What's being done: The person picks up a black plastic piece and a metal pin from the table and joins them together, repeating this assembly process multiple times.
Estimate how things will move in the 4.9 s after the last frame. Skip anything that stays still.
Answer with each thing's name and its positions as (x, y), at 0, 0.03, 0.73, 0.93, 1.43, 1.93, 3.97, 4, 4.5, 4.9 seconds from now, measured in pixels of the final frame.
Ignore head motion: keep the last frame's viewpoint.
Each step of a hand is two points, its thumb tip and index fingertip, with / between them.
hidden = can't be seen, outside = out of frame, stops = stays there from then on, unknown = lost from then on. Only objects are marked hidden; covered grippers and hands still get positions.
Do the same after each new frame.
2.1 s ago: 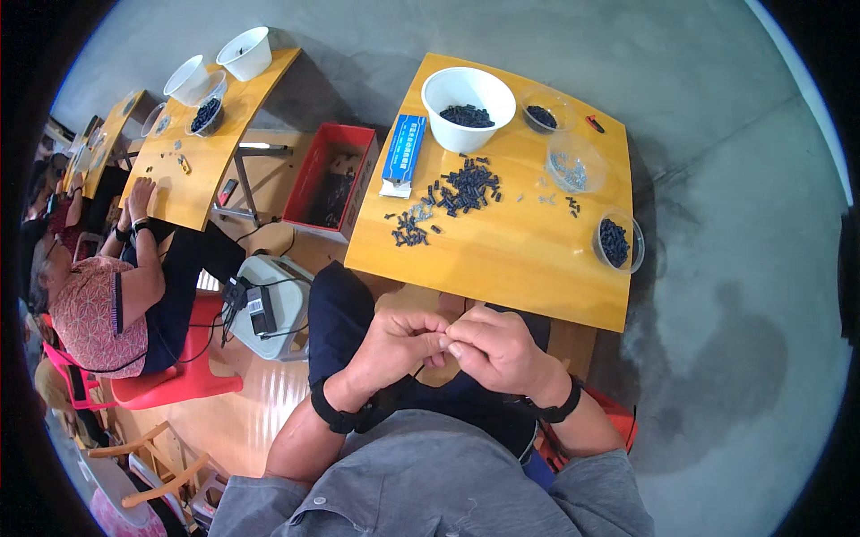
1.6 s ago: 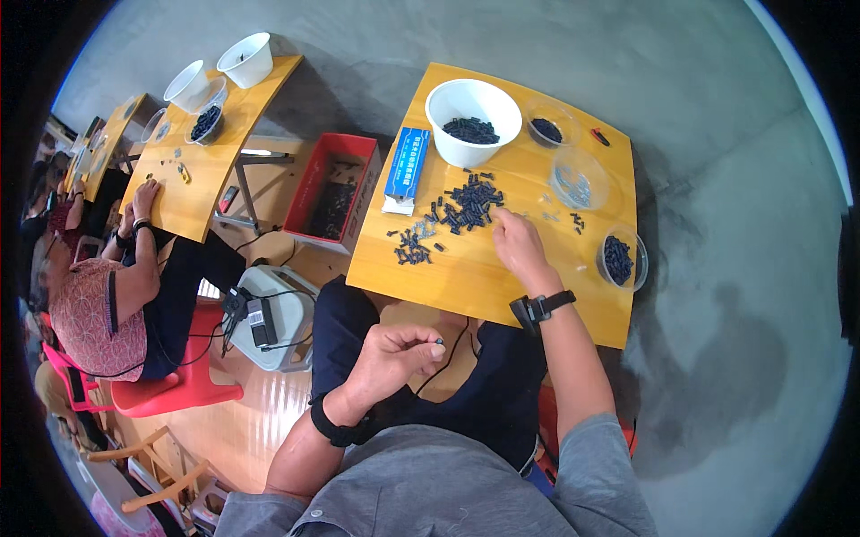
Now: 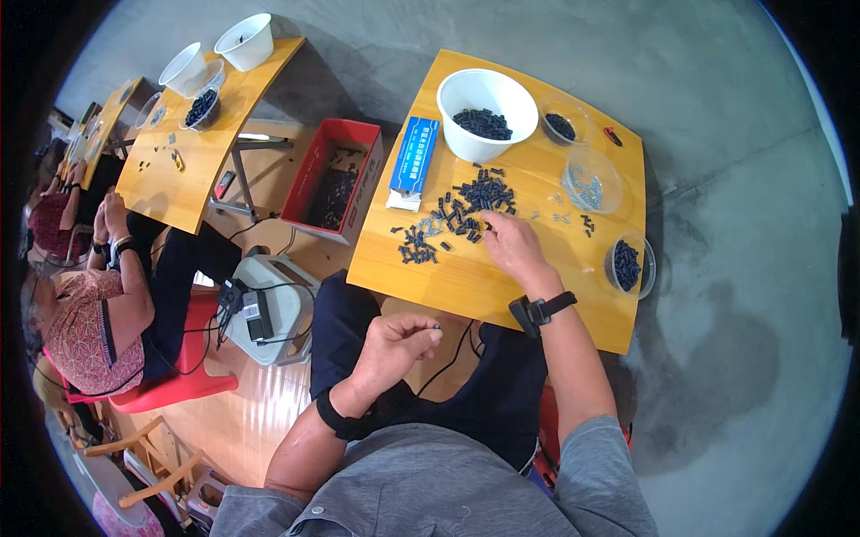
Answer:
black plastic sleeve: (437, 326) (437, 326) (438, 328) (442, 328) (443, 328) (447, 324) (488, 378) (488, 373) (488, 384) hidden
small black plastic insert: hidden hidden hidden hidden hidden (495, 241) (497, 378) (494, 369) hidden hidden
left hand: (436, 333)/(438, 333) (436, 332)/(438, 333) (436, 334)/(439, 333) (440, 335)/(445, 331) (441, 335)/(446, 331) (444, 332)/(450, 326) (483, 387)/(488, 383) (484, 386)/(489, 382) (487, 394)/(500, 382) (477, 388)/(493, 380)
right hand: (490, 230)/(484, 218) (490, 230)/(484, 219) (485, 231)/(484, 224) (485, 233)/(485, 229) (487, 235)/(488, 231) (494, 244)/(492, 243) (512, 383)/(502, 381) (518, 376)/(503, 381) (507, 359)/(484, 403) (465, 362)/(445, 384)

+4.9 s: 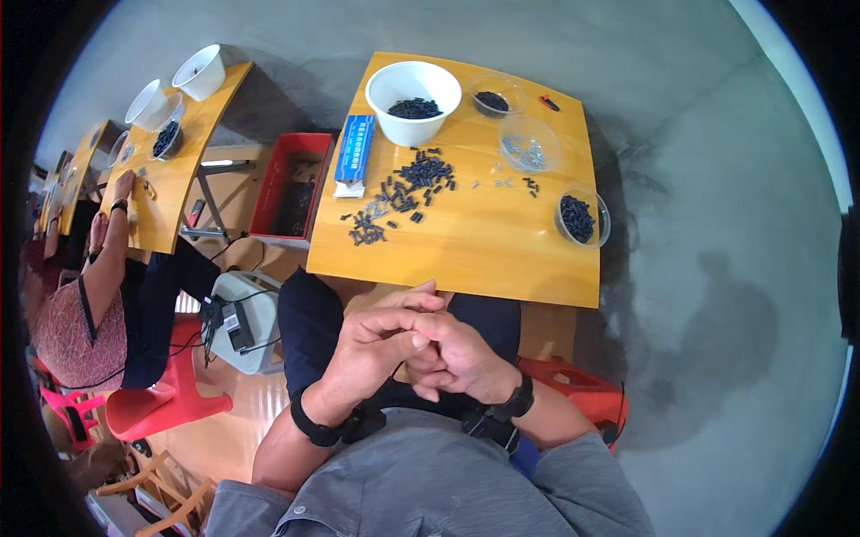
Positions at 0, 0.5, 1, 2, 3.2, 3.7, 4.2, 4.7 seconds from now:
black plastic sleeve: hidden hidden hidden (420, 230) (411, 275) (411, 292) (409, 294) (414, 283)
left hand: (425, 340)/(437, 328) (411, 314)/(416, 292) (392, 299)/(397, 289) (395, 260)/(399, 256) (407, 282)/(410, 278) (407, 296)/(412, 293) (406, 299)/(411, 299) (410, 288)/(415, 285)
right hand: (409, 315)/(394, 340) (546, 227)/(550, 244) (499, 201)/(501, 203) (427, 234)/(422, 236) (418, 269)/(412, 274) (479, 197)/(483, 202) (478, 189)/(484, 193) (474, 205)/(469, 203)

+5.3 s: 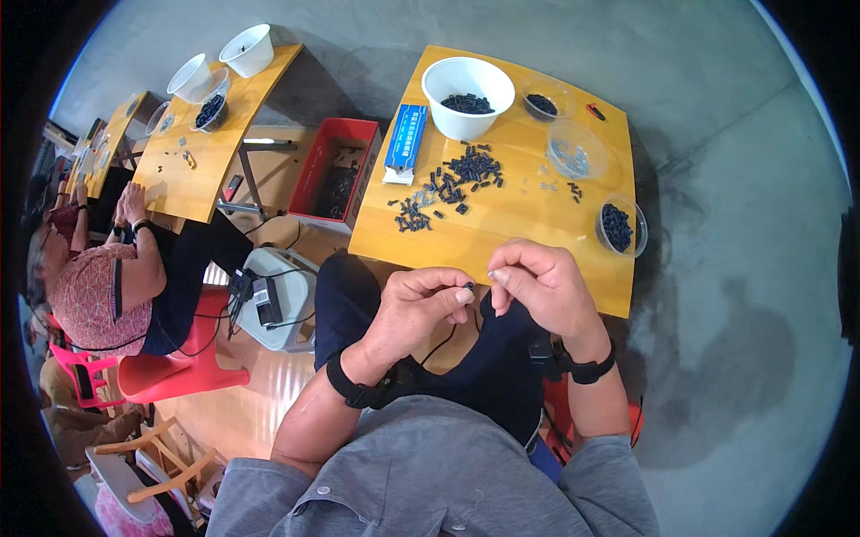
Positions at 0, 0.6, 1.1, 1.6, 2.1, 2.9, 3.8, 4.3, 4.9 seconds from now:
black plastic sleeve: (469, 286) (473, 303) (472, 297) (468, 292) (464, 292) (450, 272) (451, 258) (467, 277) (472, 297)
small metal pin: (489, 274) (478, 303) (475, 299) (471, 295) hidden hidden hidden hidden hidden
small black plastic insert: hidden hidden hidden hidden hidden hidden (500, 186) (495, 243) (482, 297)
left hand: (465, 290)/(473, 288) (470, 309)/(476, 307) (468, 305)/(474, 304) (465, 300)/(471, 299) (463, 298)/(468, 299) (448, 277)/(452, 280) (448, 265)/(452, 260) (464, 284)/(470, 282) (466, 304)/(476, 295)
right hand: (501, 272)/(492, 276) (486, 299)/(477, 301) (486, 303)/(483, 302) (482, 299)/(481, 295) (482, 276)/(479, 275) (503, 183)/(508, 185) (507, 187)/(503, 188) (507, 240)/(500, 242) (494, 298)/(486, 292)

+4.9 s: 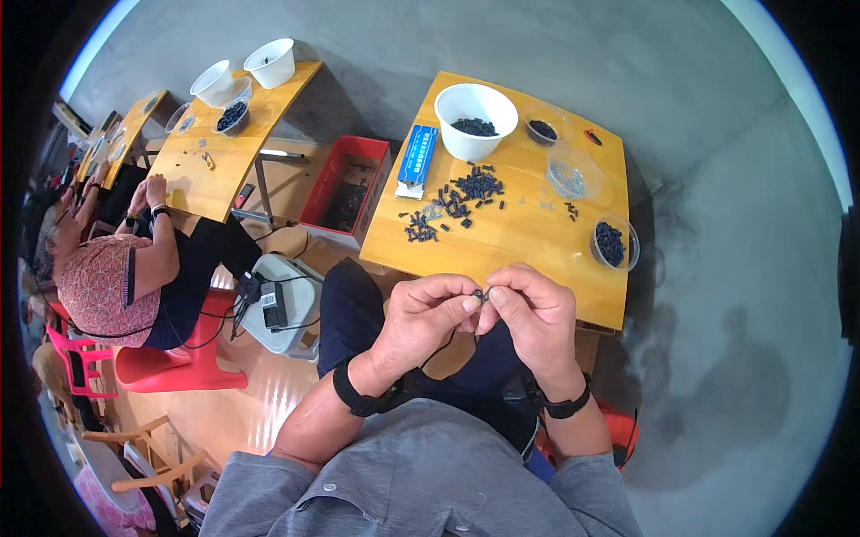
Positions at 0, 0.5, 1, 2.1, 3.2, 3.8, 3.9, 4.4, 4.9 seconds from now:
left hand: (472, 300)/(481, 293) (476, 308)/(485, 304) (474, 306)/(484, 304) (481, 301)/(487, 303) (480, 312)/(487, 305) (479, 317)/(492, 312) (473, 316)/(487, 310) (464, 295)/(470, 283) (449, 288)/(451, 284)
right hand: (498, 292)/(490, 287) (501, 297)/(493, 290) (496, 297)/(489, 289) (488, 296)/(483, 288) (498, 277)/(480, 334) (479, 293)/(476, 328) (475, 296)/(473, 327) (609, 234)/(611, 254) (535, 230)/(539, 230)

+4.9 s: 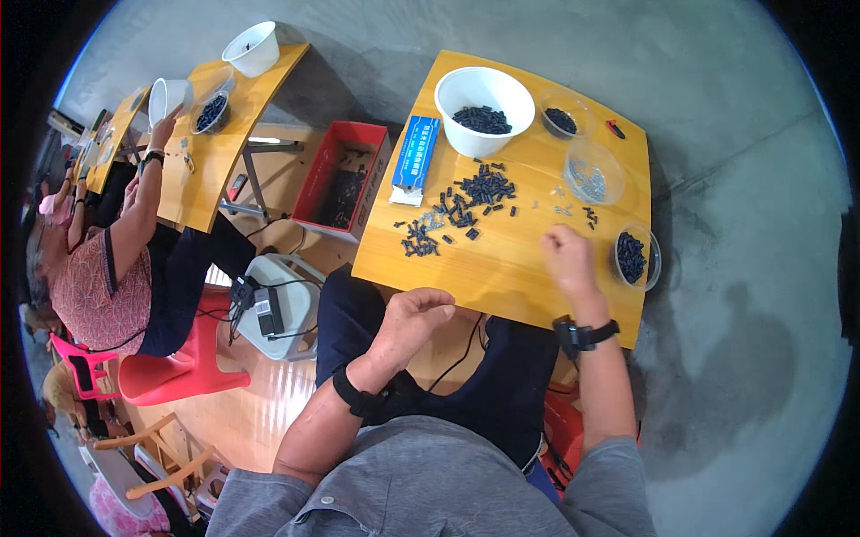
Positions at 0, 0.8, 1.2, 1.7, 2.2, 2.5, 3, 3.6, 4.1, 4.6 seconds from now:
black plastic sleeve: (472, 232) (477, 243) (466, 276) (451, 288) (446, 293) (442, 294) (444, 298) (449, 303) (446, 302) (453, 305)
left hand: (449, 310)/(452, 304) (438, 299)/(442, 293) (455, 290)/(456, 277) (446, 295)/(450, 286) (438, 298)/(445, 294) (439, 302)/(444, 301) (441, 306)/(446, 305) (445, 311)/(451, 309) stops
right hand: (547, 238)/(551, 237) (479, 251)/(477, 244) (471, 285)/(469, 273) (456, 302)/(456, 294) (539, 213)/(537, 212) (534, 207)/(538, 210) (543, 216)/(543, 217) stops

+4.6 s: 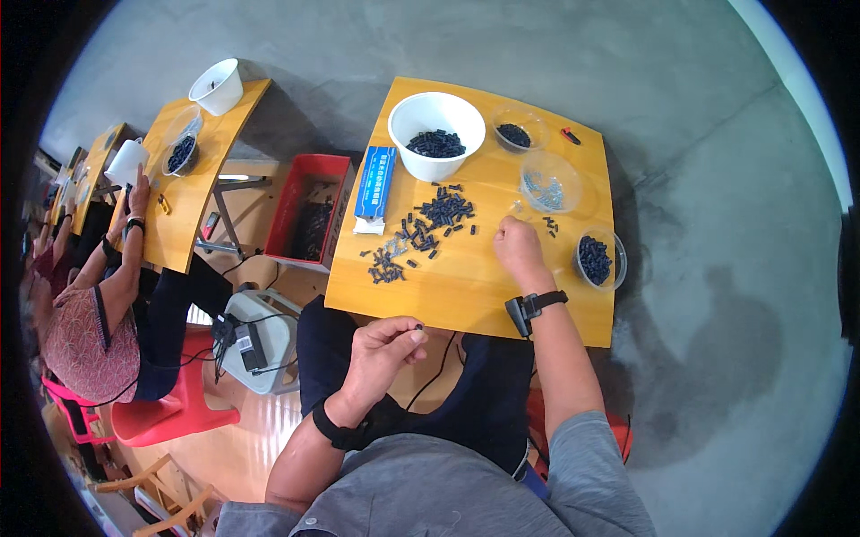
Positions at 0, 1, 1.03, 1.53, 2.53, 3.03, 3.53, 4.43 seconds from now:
black plastic sleeve: (419, 326) (435, 352) (436, 354) (443, 367) (450, 371) (449, 366) (448, 360) (443, 356)
small metal pin: hidden (458, 331) (458, 333) (455, 369) (453, 377) (452, 372) (451, 367) hidden
left hand: (417, 333)/(423, 332) (432, 362)/(437, 353) (432, 363)/(437, 354) (438, 375)/(445, 367) (446, 379)/(453, 374) (444, 375)/(450, 372) (445, 370)/(452, 365) (441, 364)/(445, 362)
right hand: (504, 230)/(505, 231) (468, 331)/(460, 328) (468, 333)/(460, 330) (469, 367)/(462, 365) (467, 375)/(459, 378) (460, 383)/(450, 380) (467, 365)/(462, 367) (461, 255)/(456, 252)

